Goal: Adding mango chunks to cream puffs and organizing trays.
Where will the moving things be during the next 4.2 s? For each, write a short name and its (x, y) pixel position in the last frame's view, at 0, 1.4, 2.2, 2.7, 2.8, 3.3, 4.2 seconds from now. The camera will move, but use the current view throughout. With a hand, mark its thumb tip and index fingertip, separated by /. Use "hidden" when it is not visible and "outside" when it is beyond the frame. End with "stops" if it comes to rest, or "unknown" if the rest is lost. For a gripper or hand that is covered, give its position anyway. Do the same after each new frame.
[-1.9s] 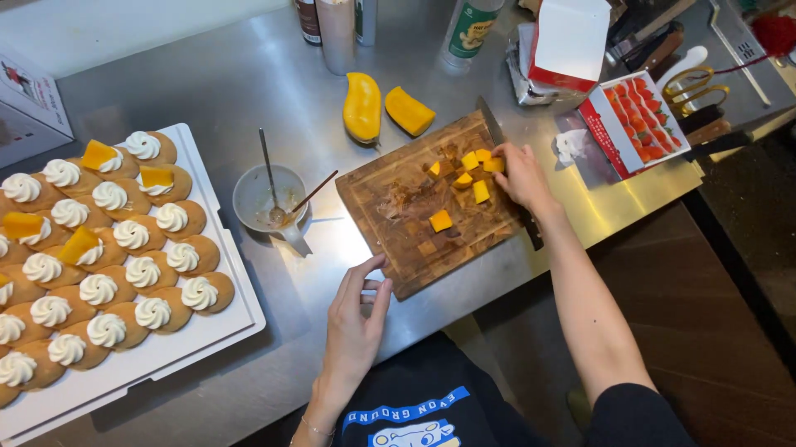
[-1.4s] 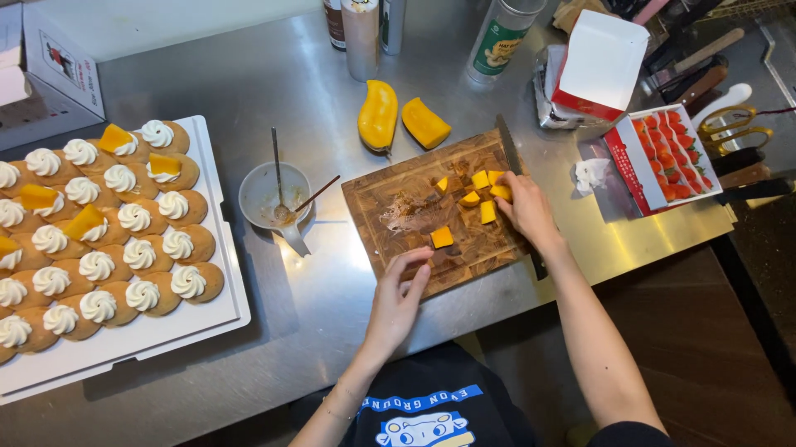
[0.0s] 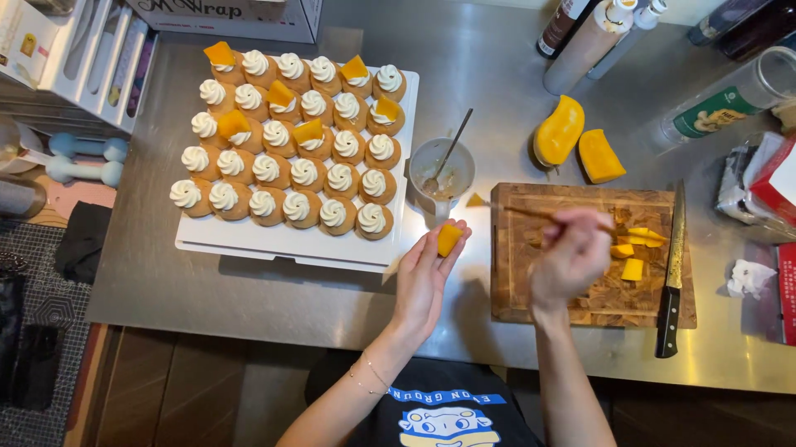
mango chunk: (448, 238) (376, 231) (326, 168) (330, 175) (329, 175) (335, 181) (335, 181)
thin brown-handled brush: (547, 216) (465, 186) (482, 186) stops
left hand: (430, 235)/(457, 227) (370, 240)/(374, 212) (312, 181)/(306, 163) (319, 186)/(318, 180) (320, 188)/(320, 180) (314, 183)/(297, 155) (559, 284)/(559, 263)
right hand: (582, 218)/(553, 220) (464, 200)/(471, 215) (336, 176)/(337, 161) (341, 183)/(339, 169) (341, 183)/(338, 169) (469, 168)/(477, 140) (666, 244)/(675, 223)

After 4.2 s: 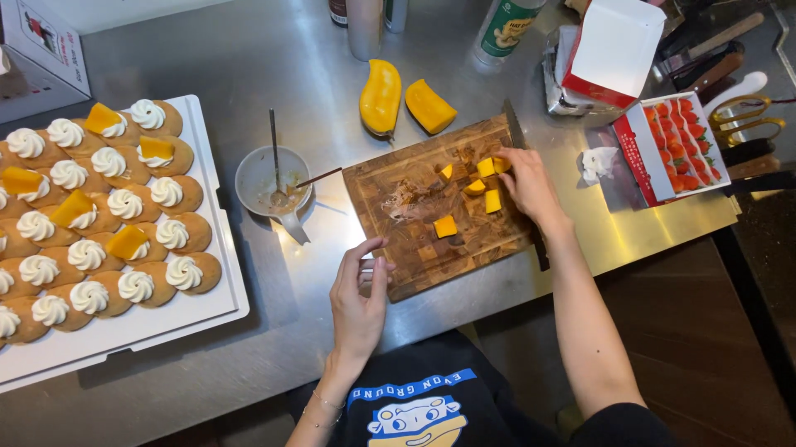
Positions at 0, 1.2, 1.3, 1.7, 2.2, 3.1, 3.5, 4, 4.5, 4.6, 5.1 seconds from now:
mango chunk: (493, 201) (370, 276) (327, 284) (225, 332) (159, 338) (71, 371) (70, 351) (11, 334) (27, 265) (25, 270) (23, 276)
thin brown-handled brush: (313, 180) (313, 180) (313, 180) (280, 189) (4, 346) outside (306, 184) (313, 190) stops
left hand: (384, 263)/(379, 241) (348, 282)/(361, 262) (297, 307)/(307, 281) (189, 368)/(178, 334) (98, 387)/(87, 345) outside (1, 397)/outside outside outside outside (1, 300)/outside
right hand: (502, 174)/(501, 152) (372, 298)/(358, 278) (353, 226)/(357, 196) (281, 176)/(289, 182) (1, 337)/(65, 318) outside (297, 169)/(307, 179) outside (6, 274)/(5, 259) (10, 280)/(10, 265) (39, 279)/(26, 264)

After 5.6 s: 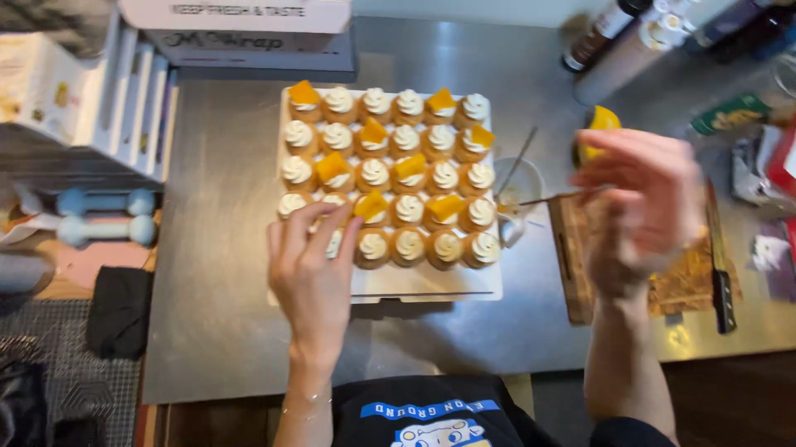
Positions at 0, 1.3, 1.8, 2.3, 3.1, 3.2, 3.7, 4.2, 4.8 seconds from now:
mango chunk: (667, 241) (667, 241) (669, 235) (668, 257) (525, 293) (522, 286) (549, 277) (541, 297) (520, 297)
thin brown-handled brush: (542, 200) (542, 200) (542, 200) (542, 200) (578, 192) (658, 198) (749, 275) (709, 245) (548, 204)
left hand: (357, 224)/(346, 208) (652, 265)/(646, 248) (663, 256)/(661, 243) (649, 254)/(640, 248) (548, 309)/(530, 278) (544, 304)/(525, 271) (574, 301)/(557, 255) (563, 316)/(549, 276) (537, 317)/(522, 274)
right hand: (626, 199)/(614, 139) (641, 270)/(649, 258) (672, 240)/(681, 228) (676, 259)/(695, 245) (596, 176)/(583, 186) (702, 180)/(669, 194) outside/(744, 264) (764, 223)/(707, 227) (545, 200)/(545, 210)

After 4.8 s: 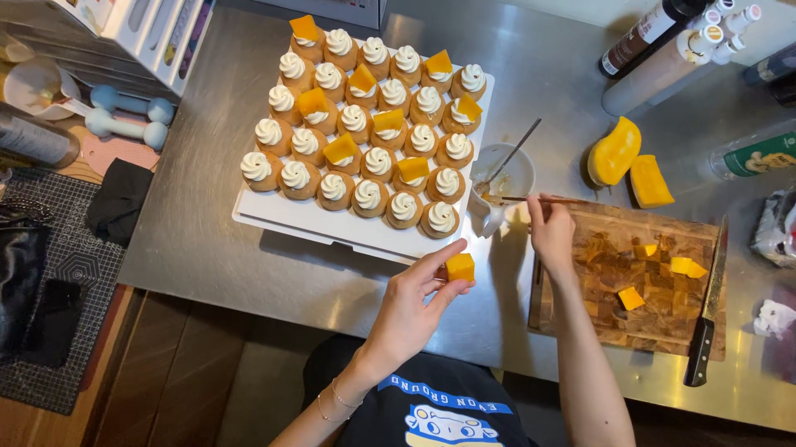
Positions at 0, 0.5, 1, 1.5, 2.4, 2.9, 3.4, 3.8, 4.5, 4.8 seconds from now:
mango chunk: (460, 267) (459, 232) (447, 213) (439, 213) (447, 219) stops
mango chunk: (631, 298) (631, 298) (631, 298) (631, 298) (636, 292) (638, 289) (593, 273) (543, 267) (529, 270) (495, 280)
thin brown-handled brush: (537, 200) (544, 200) (544, 200) (544, 200) (544, 200) (544, 200) (544, 200) (546, 198) (730, 312) (646, 254)
left hand: (466, 286)/(465, 244) (452, 255)/(446, 204) (437, 226)/(437, 214) (435, 228)/(437, 215) (620, 313)/(622, 291) (628, 279)/(636, 281) (620, 290)/(617, 256) (569, 283)/(560, 249) (553, 289)/(546, 251) (516, 298)/(514, 267)
right hand: (536, 196)/(536, 207) (465, 250)/(461, 226) (455, 226)/(453, 207) (451, 224)/(447, 206) (636, 296)/(654, 282) (663, 308)/(677, 288) (575, 222)/(604, 191) (568, 191)/(557, 193) (779, 335)/(741, 312) (697, 234)/(664, 254)

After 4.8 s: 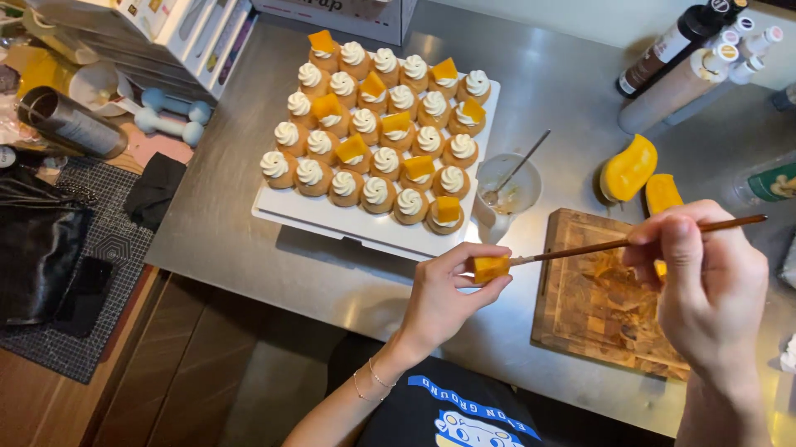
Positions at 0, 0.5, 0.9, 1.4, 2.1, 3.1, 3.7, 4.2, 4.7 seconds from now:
mango chunk: (490, 267) (399, 261) (296, 221) (253, 151) (256, 149) (272, 164) stops
mango chunk: (660, 267) (660, 267) (660, 267) (660, 267) (660, 267) (660, 267) (668, 278) (638, 279) (539, 291)
thin brown-handled brush: (632, 241) (544, 214) stops
left hand: (507, 281)/(507, 252) (400, 271)/(411, 242) (302, 234)/(299, 196) (249, 165)/(243, 145) (256, 164)/(254, 151) (546, 341)/(554, 325) (666, 283)/(659, 264) (637, 267)/(644, 271) (519, 288)/(540, 281)
right hand: (677, 219)/(649, 241) (553, 207)/(545, 210) (333, 236)/(331, 204) (272, 163)/(276, 148) (270, 158)/(270, 128) (686, 299)/(700, 292) (652, 281)/(655, 273) (654, 289)/(659, 270) (550, 201)/(544, 203)

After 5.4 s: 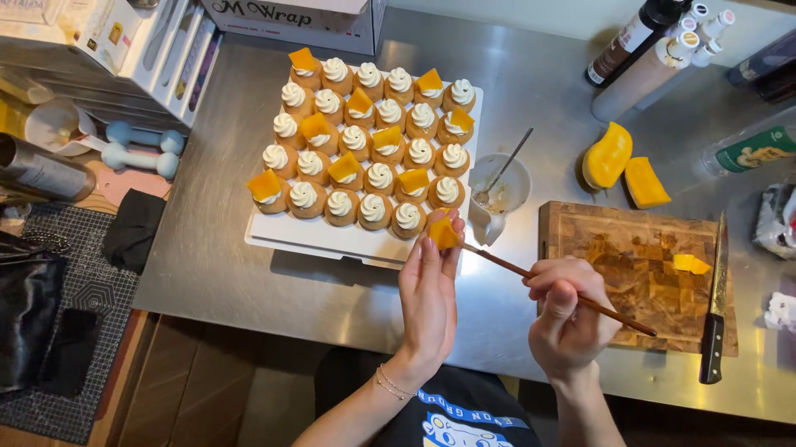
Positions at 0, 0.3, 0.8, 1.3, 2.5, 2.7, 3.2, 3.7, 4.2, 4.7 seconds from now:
mango chunk: (444, 233) (429, 225) (419, 231) (405, 259) (375, 204) (374, 206) (372, 199) stops
thin brown-handled brush: (550, 284) (527, 279) (553, 261) (535, 202) (552, 212) (552, 212) (552, 212) (552, 212) hidden hidden
left hand: (426, 237)/(448, 212) (414, 225)/(440, 204) (399, 232)/(417, 211) (390, 261)/(397, 231) (272, 247)/(271, 224) (270, 248)/(270, 226) (270, 266)/(268, 243) (583, 296)/(580, 267) (759, 311)/(750, 291) (637, 302)/(621, 281)
right hand: (564, 288)/(546, 277) (542, 286)/(531, 269) (563, 265)/(545, 254) (550, 193)/(539, 198) (385, 216)/(378, 199) (383, 218)/(379, 202) (386, 208)/(390, 164) (761, 375)/(784, 378) outside outside

